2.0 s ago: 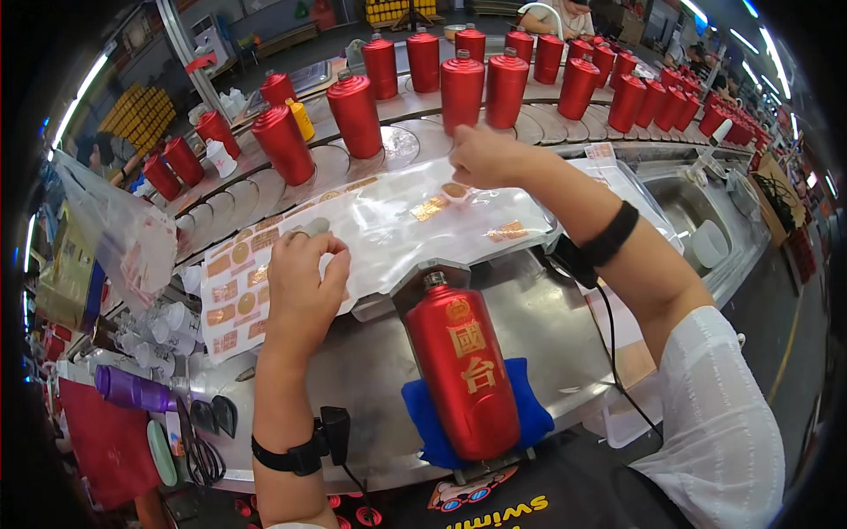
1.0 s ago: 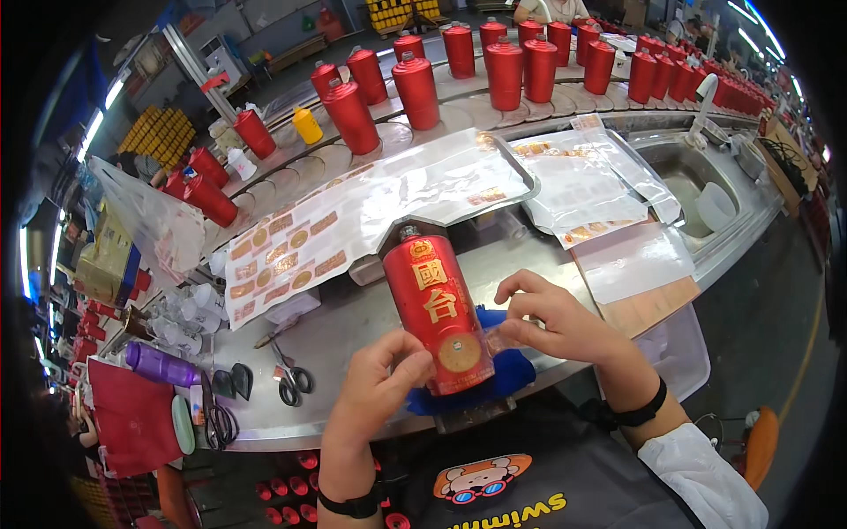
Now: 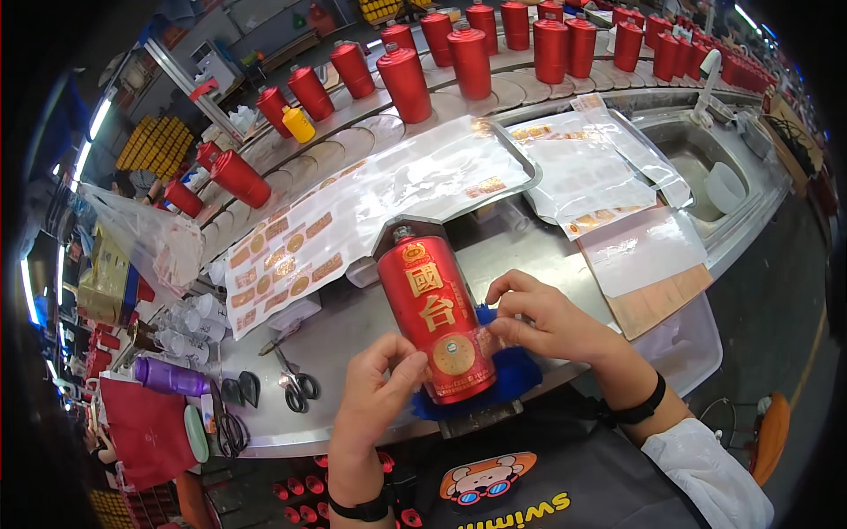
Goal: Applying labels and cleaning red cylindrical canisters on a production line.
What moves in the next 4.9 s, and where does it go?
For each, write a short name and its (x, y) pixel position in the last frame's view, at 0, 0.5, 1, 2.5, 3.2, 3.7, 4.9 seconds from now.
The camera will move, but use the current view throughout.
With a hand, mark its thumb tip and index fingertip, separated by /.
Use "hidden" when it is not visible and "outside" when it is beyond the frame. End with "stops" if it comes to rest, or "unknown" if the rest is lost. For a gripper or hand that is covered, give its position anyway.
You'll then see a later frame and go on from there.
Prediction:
left hand: (421, 357)/(417, 365) (419, 357)/(415, 367) (419, 358)/(414, 368) (443, 381)/(395, 329) (440, 377)/(394, 322) (439, 373)/(391, 320) (460, 368)/(393, 310)
right hand: (497, 331)/(503, 324) (492, 334)/(502, 323) (490, 333)/(500, 322) (491, 380)/(467, 350) (491, 378)/(464, 347) (491, 377)/(464, 348) (502, 393)/(480, 369)

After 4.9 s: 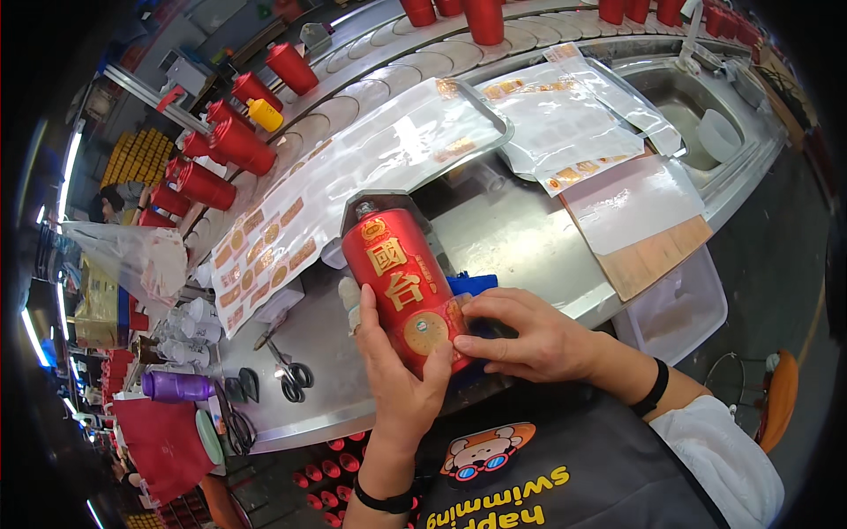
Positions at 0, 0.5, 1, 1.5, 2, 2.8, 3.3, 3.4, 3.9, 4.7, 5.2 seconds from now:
gold medallion decal label: (426, 332) (424, 332) (424, 331) (438, 325) (444, 324) (446, 321) (444, 322) (441, 325) (438, 327) (455, 318) (454, 317)
dark green scraper: hidden (510, 329) (485, 365) (465, 389) (466, 413) (456, 367) (508, 319) (508, 316) (522, 312) (505, 311) (500, 276)
left hand: (442, 344)/(365, 291) (441, 344)/(366, 289) (439, 337)/(364, 289) (455, 364)/(375, 308) (459, 378)/(381, 327) (450, 372)/(394, 344) (443, 387)/(434, 367) (435, 393)/(431, 375) (453, 372)/(408, 350) (409, 367)/(378, 309) (462, 369)/(378, 323)
right hand: (490, 367)/(460, 345) (506, 346)/(486, 320) (512, 363)/(503, 358) (499, 388)/(480, 385) (501, 414)/(480, 414) (488, 380)/(469, 373) (504, 323)/(503, 309) (505, 317)/(509, 307) (518, 316)/(519, 302) (501, 311)/(500, 289) (497, 290)/(491, 263)

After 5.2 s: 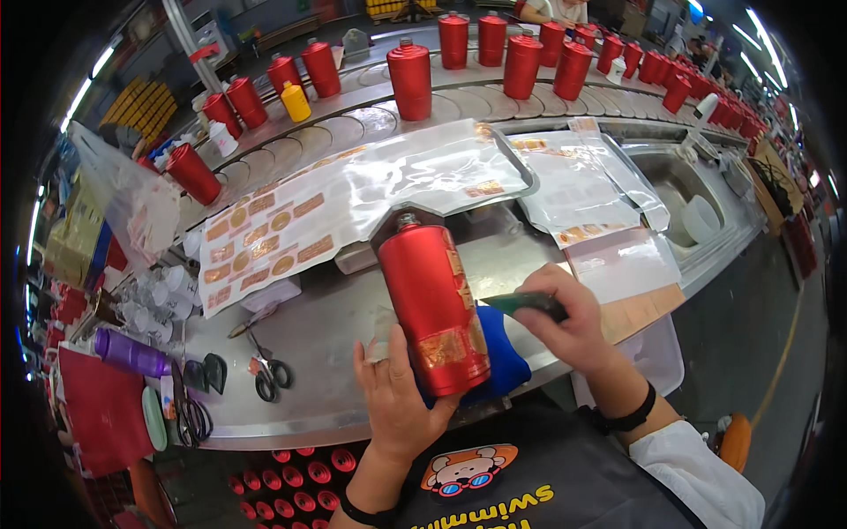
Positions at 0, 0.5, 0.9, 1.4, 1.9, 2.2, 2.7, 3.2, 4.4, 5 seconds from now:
gold medallion decal label: (471, 337) (458, 342) (450, 339) (467, 342) (474, 338) (474, 340) (472, 345) (468, 339) (448, 348) (447, 348)
dark green scraper: (521, 305) (469, 368) (485, 347) (509, 320) (493, 271) (468, 285) (429, 307) (508, 276) hidden hidden
left hand: (466, 388)/(398, 330) (455, 386)/(393, 331) (451, 384)/(389, 328) (461, 388)/(398, 330) (425, 374)/(400, 329) (423, 373)/(400, 331) (422, 375)/(402, 336) (429, 358)/(419, 356) (412, 351)/(401, 361) (413, 350)/(406, 361)
right hand: (517, 317)/(515, 293) (492, 383)/(487, 375) (483, 350)/(481, 335) (505, 322)/(507, 304) (485, 282)/(470, 263) (462, 299)/(443, 284) (426, 321)/(408, 307) (515, 287)/(499, 262) (459, 341)/(471, 279) (457, 343)/(473, 279)

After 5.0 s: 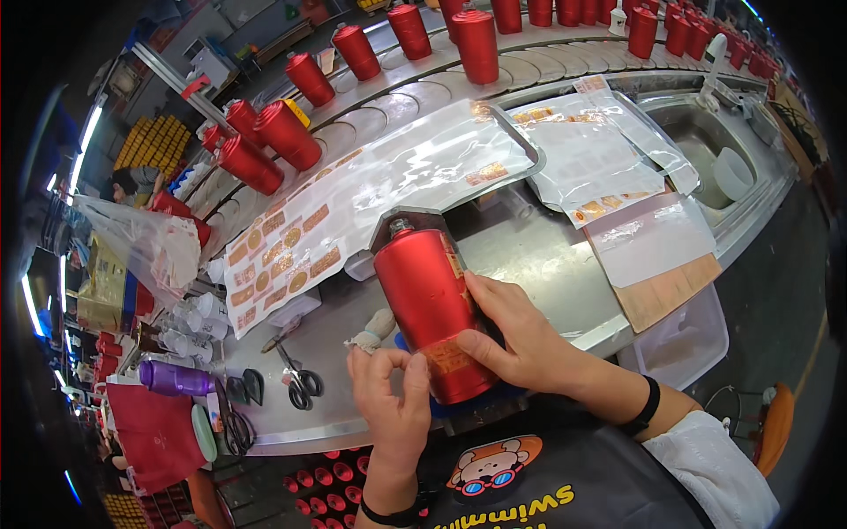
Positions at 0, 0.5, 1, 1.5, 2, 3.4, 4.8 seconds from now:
gold medallion decal label: (451, 353) (450, 354) (459, 351) (466, 349) (468, 345) (468, 343) (479, 340)
dark green scraper: hidden hidden hidden hidden hidden (453, 404) (507, 317)
left hand: (417, 358)/(413, 368) (418, 358)/(413, 365) (419, 356)/(413, 364) (416, 356)/(413, 362) (414, 354)/(412, 358) (475, 381)/(414, 341) (472, 384)/(406, 345)
right hand: (459, 349)/(475, 276) (459, 346)/(473, 276) (467, 333)/(471, 275) (483, 363)/(476, 286) (477, 374)/(474, 288) (480, 400)/(472, 393) (500, 321)/(502, 302)

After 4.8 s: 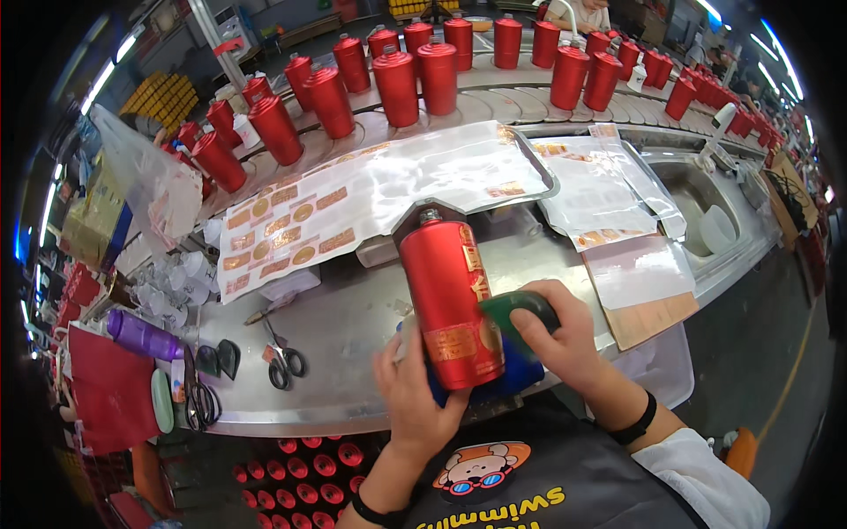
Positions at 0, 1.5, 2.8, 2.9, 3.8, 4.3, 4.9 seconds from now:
gold medallion decal label: (484, 336) (486, 346) (482, 334) (474, 329) (438, 346) (439, 343) (467, 340)
dark green scraper: (517, 315) (506, 311) (518, 318) (467, 359) (493, 310) (481, 312) hidden
left hand: (470, 379)/(413, 332) (506, 379)/(461, 331) (473, 381)/(413, 314) (471, 378)/(424, 319) (461, 388)/(407, 324) (433, 361)/(411, 318) (436, 341)/(429, 311)
right hand: (512, 316)/(514, 301) (501, 302)/(505, 293) (510, 340)/(513, 295) (499, 370)/(486, 354) (497, 338)/(469, 320) (492, 346)/(489, 335) (511, 316)/(501, 316)

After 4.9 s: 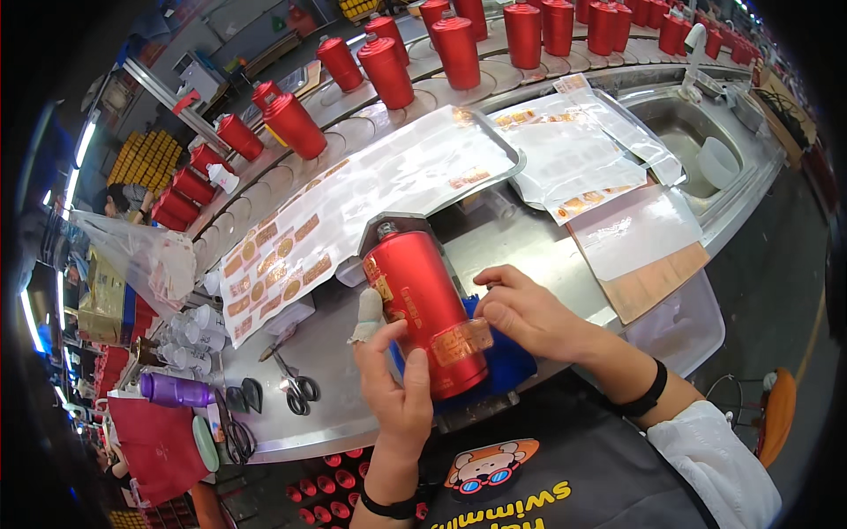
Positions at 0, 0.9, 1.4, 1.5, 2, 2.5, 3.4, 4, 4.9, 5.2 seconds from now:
gold medallion decal label: (447, 346) (418, 356) (421, 359) (420, 359) (418, 357) (418, 355) (412, 355) (420, 358) stops
dark green scraper: hidden hidden hidden hidden hidden hidden (465, 322) (474, 332) (491, 312) (466, 300)
left hand: (416, 354)/(403, 326) (437, 339)/(382, 301) (453, 344)/(382, 301) (452, 344)/(382, 301) (434, 341)/(383, 300) (436, 345)/(380, 301) (433, 342)/(375, 300) (473, 394)/(380, 329) (456, 386)/(453, 346) (452, 384)/(378, 351)
right hand: (488, 315)/(483, 314) (482, 331)/(489, 326) (482, 333)/(487, 330) (482, 333)/(487, 330) (479, 331)/(485, 330) (475, 330)/(480, 328) (481, 321)/(476, 273) (484, 324)/(476, 297) (488, 321)/(485, 292) (476, 329)/(466, 317)

